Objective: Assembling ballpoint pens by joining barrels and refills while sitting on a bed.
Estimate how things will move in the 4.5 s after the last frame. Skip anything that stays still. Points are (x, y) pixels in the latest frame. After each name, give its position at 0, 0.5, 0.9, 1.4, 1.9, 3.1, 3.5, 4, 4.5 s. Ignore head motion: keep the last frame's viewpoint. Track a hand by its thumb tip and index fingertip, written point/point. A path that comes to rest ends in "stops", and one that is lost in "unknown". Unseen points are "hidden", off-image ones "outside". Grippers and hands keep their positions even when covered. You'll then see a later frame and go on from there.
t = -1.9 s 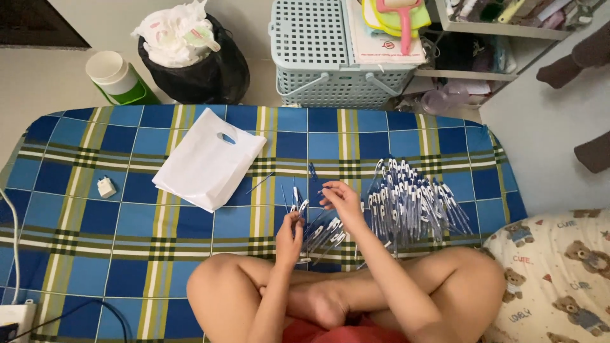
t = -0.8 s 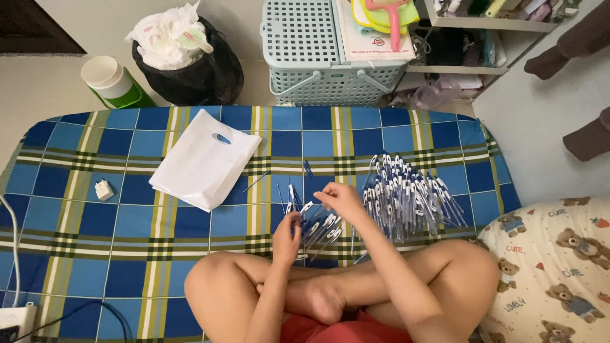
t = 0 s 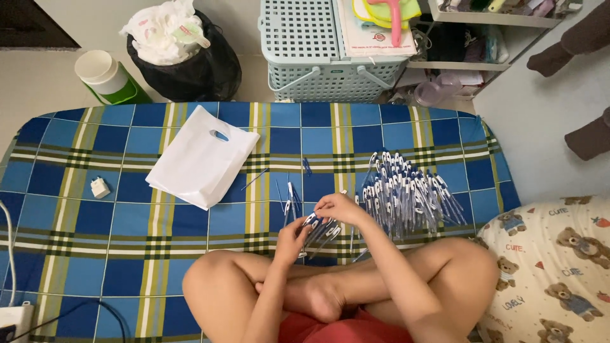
clear pen with white clip: (307, 223) (307, 223) (386, 178) hidden hidden hidden hidden hidden hidden
clear pen with white clip: (287, 212) (287, 212) (287, 212) (284, 211) (271, 207) (276, 206) (277, 206) (281, 205) (288, 208)
thin blue pen refill: hidden hidden hidden hidden (289, 183) (301, 175) (303, 185) (303, 176) (300, 179)
left hand: (310, 223)/(312, 216) (312, 224)/(314, 215) (298, 213)/(295, 209) (284, 216)/(280, 212) (273, 209)/(270, 208) (277, 206)/(279, 203) (278, 208)/(281, 204) (280, 209)/(282, 203) (284, 211)/(290, 207)
right hand: (316, 213)/(315, 212) (313, 212)/(312, 212) (383, 172)/(382, 170) (341, 192)/(340, 187) (285, 193)/(292, 197) (298, 181)/(298, 183) (302, 198)/(309, 197) (306, 192)/(303, 184) (296, 189)/(293, 187)

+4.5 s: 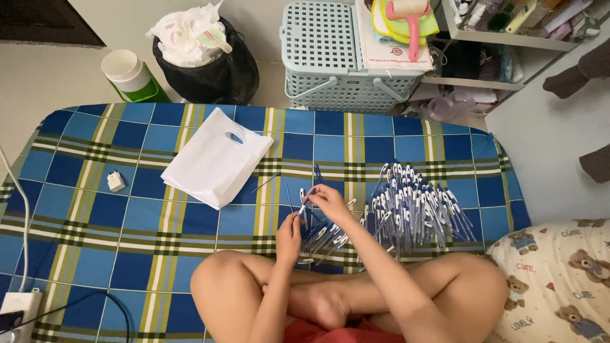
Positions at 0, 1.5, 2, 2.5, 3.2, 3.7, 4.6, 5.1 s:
clear pen with white clip: (299, 214) (305, 220) (318, 217) (418, 195) hidden hidden hidden hidden
left hand: (296, 217)/(301, 213) (305, 222)/(306, 216) (315, 225)/(314, 216) (301, 223)/(296, 219) (300, 224)/(299, 218) (320, 228)/(317, 223) (322, 222)/(321, 220) (324, 223)/(324, 223)
right hand: (309, 196)/(306, 194) (311, 211)/(320, 218) (321, 211)/(327, 206) (410, 194)/(421, 187) (320, 219)/(322, 220) (329, 213)/(328, 214) (337, 212)/(335, 212) (332, 215)/(330, 214)

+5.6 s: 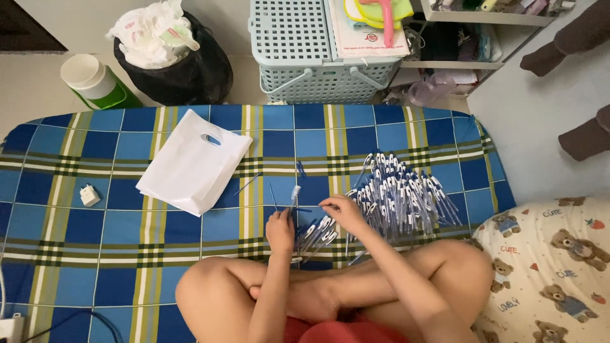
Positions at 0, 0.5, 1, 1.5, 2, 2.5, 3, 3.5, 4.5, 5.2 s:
clear pen with white clip: (293, 200) (303, 205) (303, 205) (291, 201) (295, 202) (298, 203) (303, 205) (316, 207) hidden hidden
thin blue pen refill: (313, 206) (323, 189) hidden hidden hidden hidden hidden hidden hidden hidden
small blue pen push button: hidden hidden hidden hidden (319, 179) (320, 183) (317, 193) hidden hidden hidden
left hand: (290, 213)/(288, 207) (290, 214)/(294, 210) (290, 213)/(295, 210) (284, 212)/(286, 208) (287, 213)/(289, 209) (288, 215)/(291, 210) (289, 216)/(294, 211) (305, 221)/(306, 218) (282, 221)/(282, 217) (284, 220)/(285, 213)
right hand: (323, 206)/(320, 204) (329, 188)/(326, 189) (319, 191)/(315, 191) (303, 216)/(300, 209) (324, 175)/(323, 172) (324, 181)/(323, 177) (315, 193)/(317, 191) (315, 200)/(316, 191) (306, 230)/(304, 229) (335, 202)/(334, 199)

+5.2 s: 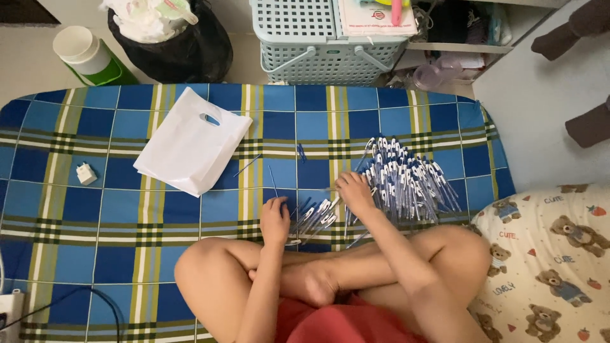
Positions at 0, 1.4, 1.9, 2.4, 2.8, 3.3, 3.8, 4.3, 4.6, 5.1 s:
clear pen with white clip: hidden (293, 208) (273, 201) (275, 201) (274, 201) (283, 201) (294, 203) (297, 204) (296, 201) (288, 200)
thin blue pen refill: hidden hidden (297, 208) (297, 209) (298, 207) (301, 206) (320, 175) (321, 172) (310, 178) hidden
left hand: (284, 203)/(285, 196) (291, 212)/(288, 213) (289, 197)/(288, 196) (290, 199)/(290, 199) (290, 199)/(289, 198) (296, 202)/(296, 202) (296, 202)/(301, 194) (301, 204)/(304, 195) (298, 205)/(298, 195) (290, 202)/(289, 191)
right hand: (336, 187)/(335, 183) (324, 190)/(328, 189) (305, 215)/(303, 210) (306, 215)/(304, 210) (306, 214)/(304, 209) (304, 211)/(301, 207) (315, 186)/(315, 181) (313, 182)/(314, 178) (303, 189)/(304, 186) (307, 201)/(308, 202)

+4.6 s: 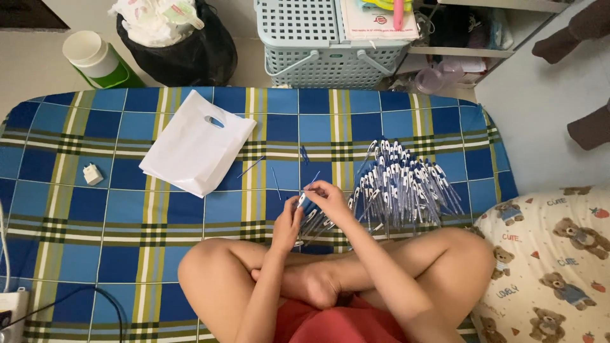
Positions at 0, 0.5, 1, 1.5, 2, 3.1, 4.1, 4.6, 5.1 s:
clear pen with white clip: hidden hidden hidden hidden hidden hidden (324, 228) (310, 201) (274, 209)
left hand: (300, 207)/(300, 198) (292, 204)/(291, 194) (291, 204)/(296, 197) (297, 207)/(301, 199) (300, 208)/(304, 202) (299, 220)/(298, 215) (295, 211)/(292, 204) (300, 212)/(302, 203) (270, 202)/(278, 204)
right hand: (305, 191)/(306, 188) (309, 204)/(310, 205) (313, 185)/(309, 184) (312, 196)/(313, 190) (307, 199)/(316, 202) (354, 197)/(350, 190) (343, 214)/(340, 213) (327, 209)/(323, 205) (317, 223)/(314, 222)

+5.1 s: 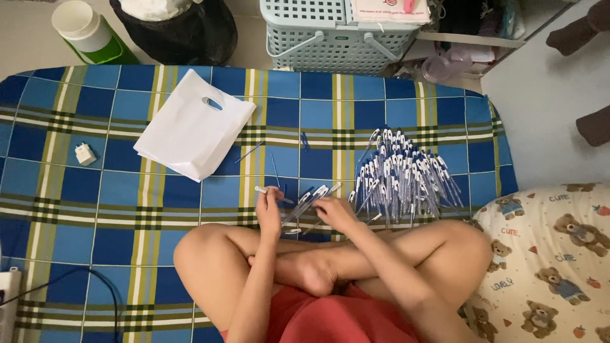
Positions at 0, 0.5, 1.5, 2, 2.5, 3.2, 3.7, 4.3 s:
clear pen with white clip: (274, 195) (260, 199) (309, 218) (302, 207) (302, 205) (308, 206) (310, 207) (308, 197)
left hand: (270, 188)/(279, 190) (256, 193)/(264, 191) (316, 223)/(310, 218) (318, 208)/(318, 202) (318, 208)/(318, 203) (319, 202)/(318, 198) (321, 205)/(321, 200) (314, 198)/(313, 190)
right hand: (317, 211)/(314, 210) (297, 215)/(293, 213) (344, 196)/(330, 184) (331, 190)/(329, 190) (329, 192)/(326, 190) (333, 185)/(329, 189) (319, 200)/(318, 197) (326, 192)/(323, 181)

